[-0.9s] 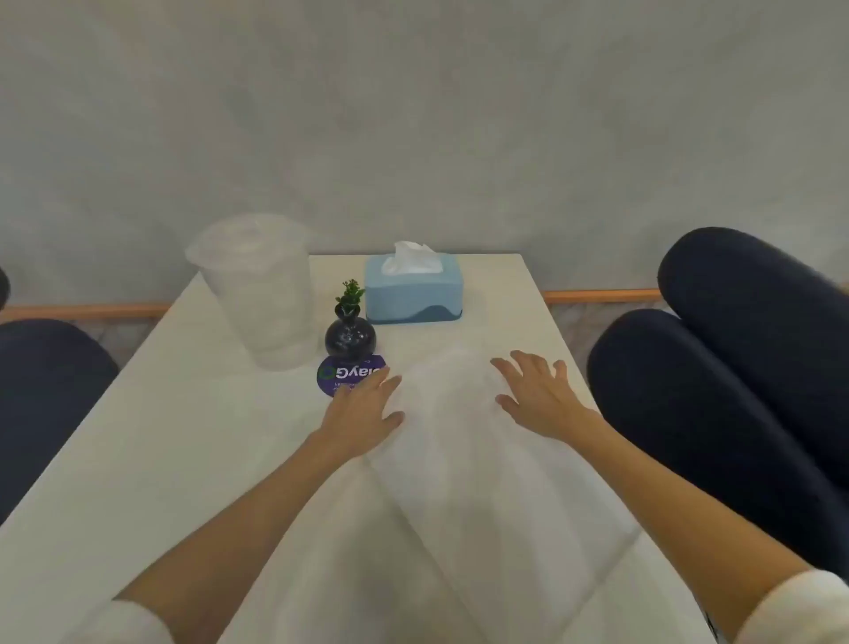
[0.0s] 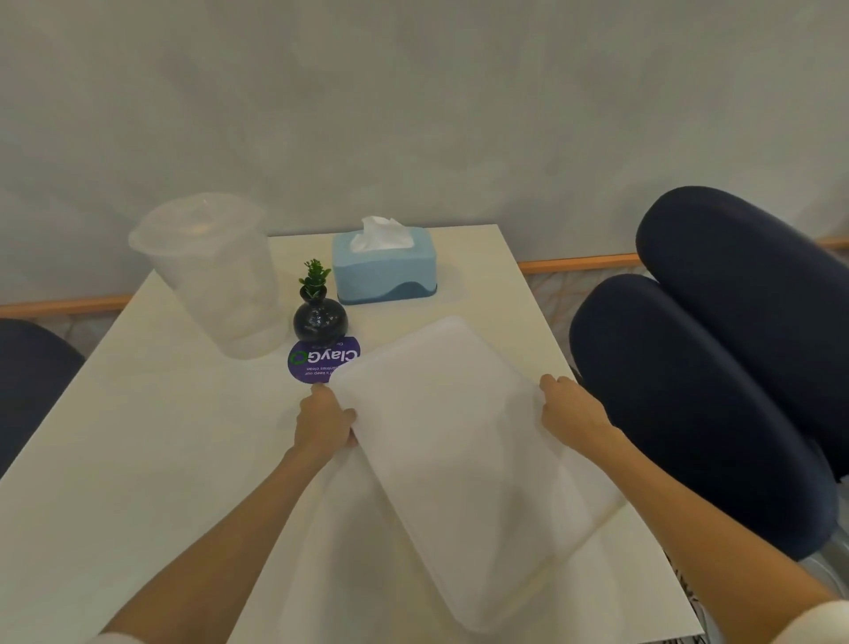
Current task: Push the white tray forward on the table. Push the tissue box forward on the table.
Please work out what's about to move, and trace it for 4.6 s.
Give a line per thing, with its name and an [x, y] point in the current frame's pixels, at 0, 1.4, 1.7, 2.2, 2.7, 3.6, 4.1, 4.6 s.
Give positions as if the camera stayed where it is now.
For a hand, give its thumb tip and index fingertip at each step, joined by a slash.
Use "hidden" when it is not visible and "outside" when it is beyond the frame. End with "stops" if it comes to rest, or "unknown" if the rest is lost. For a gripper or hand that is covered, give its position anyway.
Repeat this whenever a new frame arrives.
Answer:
white rectangular tray: [471, 458] [505, 437] [507, 440] [477, 433] stops
light blue tissue box: [385, 264] [385, 264] [385, 264] [385, 264] [386, 266] [454, 248] [459, 236] [459, 234]
left hand: [350, 414]/[332, 404] [406, 381]/[401, 358] [407, 385]/[402, 366] [425, 298]/[413, 280] [351, 234]/[328, 234] [426, 233]/[413, 241] [436, 218]/[423, 228] [433, 216]/[417, 228]
right hand: [545, 398]/[543, 384] [579, 416]/[588, 398] [581, 416]/[586, 399] [527, 304]/[529, 288] [449, 254]/[450, 246] [491, 229]/[490, 221] [497, 219]/[497, 210] [496, 220]/[499, 210]

